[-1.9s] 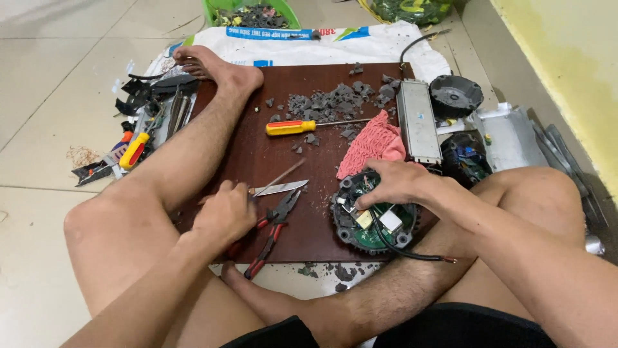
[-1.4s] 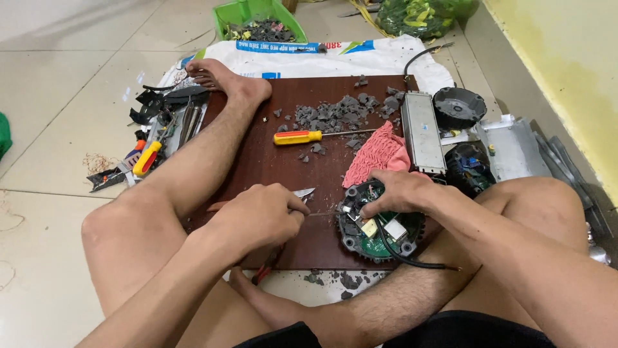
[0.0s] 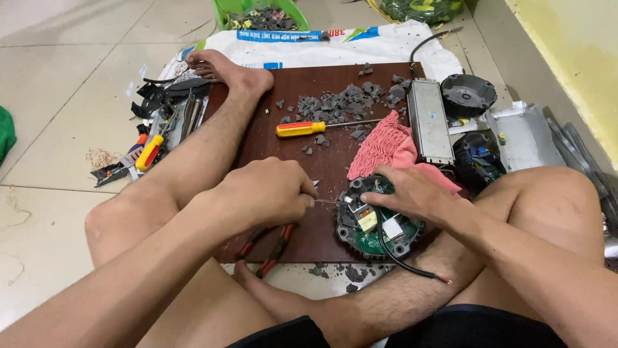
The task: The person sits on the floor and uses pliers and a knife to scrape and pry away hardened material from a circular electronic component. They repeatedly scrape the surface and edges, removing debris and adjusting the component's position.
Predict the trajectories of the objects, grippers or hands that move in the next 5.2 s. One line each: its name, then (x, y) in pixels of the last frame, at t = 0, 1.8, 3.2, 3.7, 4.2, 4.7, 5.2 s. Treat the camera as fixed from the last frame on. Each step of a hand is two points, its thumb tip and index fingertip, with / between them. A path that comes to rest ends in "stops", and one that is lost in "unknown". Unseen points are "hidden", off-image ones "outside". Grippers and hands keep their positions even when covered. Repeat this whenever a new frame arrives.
round black finned housing with green circuit board: (379, 218) (365, 207) (366, 222) (368, 223) (369, 225) stops
screwdriver with dark blue handle: (321, 201) hidden (333, 226) (340, 228) (332, 234) (261, 235) (285, 222)
small white electronic part: hidden hidden (349, 194) (349, 194) (349, 194) (333, 193) (331, 185)
left hand: (300, 199)/(309, 205) (250, 47)/(205, 64) (211, 75)/(204, 68) (185, 66)/(204, 73) (183, 64)/(199, 75) (177, 65)/(190, 75) (179, 66)/(192, 73)
right hand: (366, 200)/(374, 181) (374, 202)/(375, 194) (383, 196)/(387, 190) (383, 195)/(391, 191) (362, 192)/(374, 174) (348, 208)/(342, 190) (340, 184)/(340, 181)

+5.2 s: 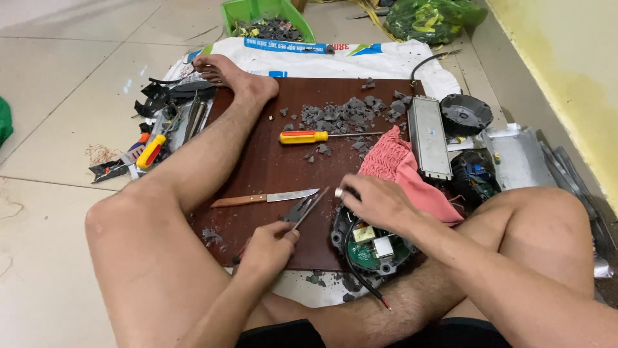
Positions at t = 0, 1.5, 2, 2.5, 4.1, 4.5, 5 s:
screwdriver with dark blue handle: (294, 227) (350, 267) stops
knife with wooden handle: (267, 198) (267, 198) (267, 198) (267, 198) (279, 195) (296, 161) (365, 211)
small white electronic part: (339, 192) (363, 194) (359, 194) (357, 193) (354, 201) (374, 194) (377, 195)
left hand: (194, 64)/(204, 71) (197, 65)/(221, 73) (242, 108)/(222, 57) (198, 84)/(229, 69) (277, 203)/(273, 189) (291, 173)/(285, 171) (348, 211)/(347, 227)
right hand: (347, 192)/(347, 189) (372, 188)/(361, 198) (371, 189)/(363, 203) (371, 184)/(364, 198) (357, 205)/(353, 202) (378, 195)/(370, 191) (379, 194)/(372, 195)

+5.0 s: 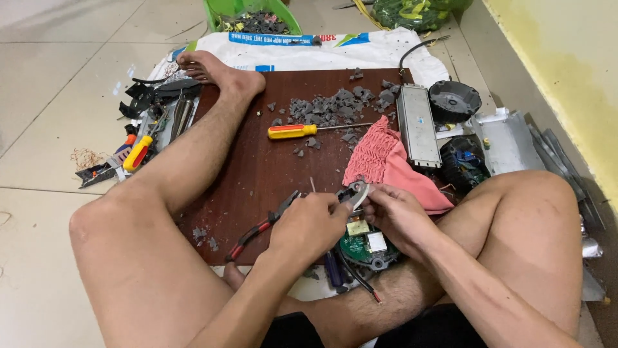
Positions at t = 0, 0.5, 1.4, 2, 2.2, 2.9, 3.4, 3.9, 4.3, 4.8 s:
knife with wooden handle: (350, 205) (343, 208) (274, 259) (344, 197) (347, 200) (267, 263) (346, 207) (343, 212) (261, 264) (272, 248)
small white electronic part: (367, 189) (364, 191) (359, 199) stops
left hand: (337, 206)/(337, 222) (334, 209)/(326, 231) (338, 212)/(329, 218) (336, 197)/(333, 205) (339, 203)/(339, 208) (340, 207)/(336, 214) (344, 211)/(341, 224) (336, 200)/(339, 217) (339, 203)/(341, 210) (342, 209)/(339, 215)
right hand: (369, 188)/(362, 189) (369, 187)/(365, 192) (363, 198)/(356, 199) (359, 202)/(352, 199) (362, 199)/(357, 197) (363, 199)/(357, 197) (364, 206)/(360, 198) (362, 205)/(360, 196) (362, 203)/(360, 193) (364, 199)/(360, 196)

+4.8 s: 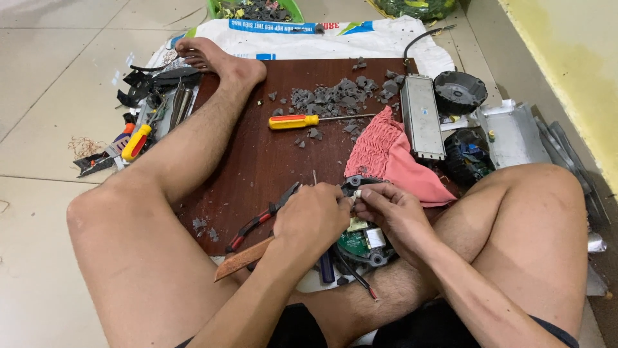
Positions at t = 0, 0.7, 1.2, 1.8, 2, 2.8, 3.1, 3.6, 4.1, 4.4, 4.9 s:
knife with wooden handle: (270, 243) (272, 246) (274, 251) (262, 262) (249, 277) (343, 195) (266, 262) (273, 249) (282, 240) (272, 254) (262, 274)
small white electronic part: (358, 193) (356, 202) (355, 204) (355, 207) (356, 206) (365, 200) (372, 191) (368, 190) (367, 193) (369, 196) (366, 205)
left hand: (342, 202)/(339, 208) (340, 206)/(335, 219) (341, 208)/(335, 222) (340, 211)/(337, 222) (343, 210)/(338, 223) (336, 197)/(338, 210) (352, 200)/(353, 208) (354, 201)/(354, 209) (351, 202)/(351, 208) (353, 203)/(353, 213) (353, 212)/(356, 210)
right hand: (365, 193)/(361, 189) (361, 203)/(357, 196) (362, 207)/(357, 200) (361, 212)/(354, 202) (361, 211)/(355, 202) (367, 206)/(363, 195) (374, 196)/(376, 183) (369, 193)/(370, 182) (371, 193)/(369, 184) (372, 199)/(370, 187) (370, 209)/(367, 196)

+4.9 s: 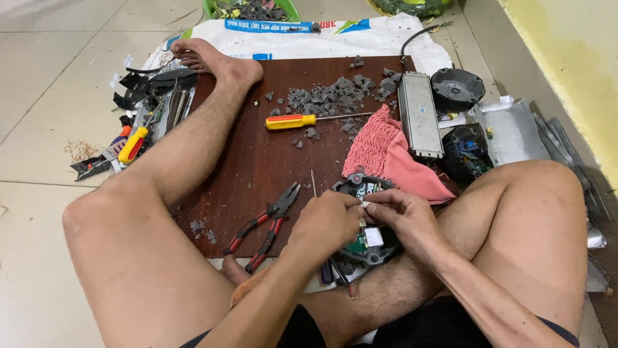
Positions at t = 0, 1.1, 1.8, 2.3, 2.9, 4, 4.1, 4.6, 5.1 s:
knife with wooden handle: (261, 276) (271, 258) (269, 258) (276, 263) hidden (343, 189) (340, 189) (319, 250) (361, 185)
small white electronic part: (365, 205) (369, 203) (370, 205) (369, 210) (368, 210) (362, 210) (364, 206) (375, 192) (384, 187)
left hand: (352, 212)/(355, 210) (356, 211)/(361, 205) (358, 215)/(361, 209) (356, 216)/(361, 214) (360, 216)/(359, 214) (352, 212)/(346, 207) (354, 209)/(348, 207) (373, 197)/(369, 196) (377, 191)/(354, 193)
right hand: (369, 208)/(366, 196) (372, 206)/(371, 196) (375, 209)/(375, 199) (373, 214)/(372, 203) (373, 215)/(371, 205) (366, 216)/(367, 202) (368, 213)/(369, 199) (377, 198)/(379, 178) (393, 184)/(384, 183)

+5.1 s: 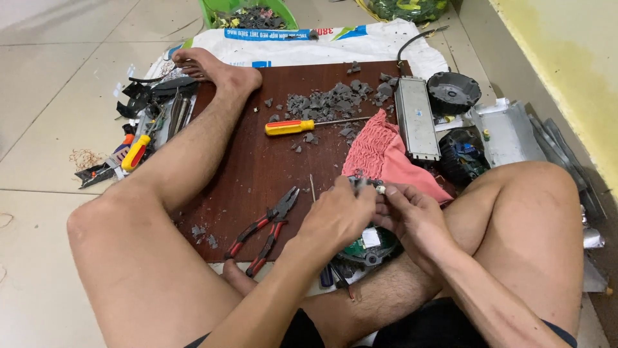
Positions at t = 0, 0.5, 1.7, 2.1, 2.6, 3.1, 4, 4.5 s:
round black finned housing with green circuit board: (365, 230) (365, 230) (365, 230) (365, 230) (365, 230) (365, 230) (365, 215) (368, 214)
knife with wooden handle: (357, 188) (362, 189) (270, 259) (356, 189) (311, 256) (174, 150) (250, 232) (234, 218)
small white electronic part: (380, 189) (381, 189) (371, 197) (378, 194) (352, 194) (255, 157) (47, 79) (47, 79)
left hand: (372, 193)/(351, 196) (369, 189)/(352, 200) (367, 206)/(365, 215) (368, 197)/(368, 199) (352, 198)/(347, 197) (132, 92)/(145, 110) (244, 196)/(235, 188) (292, 241)/(273, 219)
right hand: (389, 186)/(381, 185) (389, 186)/(383, 186) (376, 199)/(371, 195) (385, 196)/(380, 187) (360, 197)/(359, 190) (393, 178)/(399, 171) (375, 181)/(386, 182) (375, 167)/(384, 180)

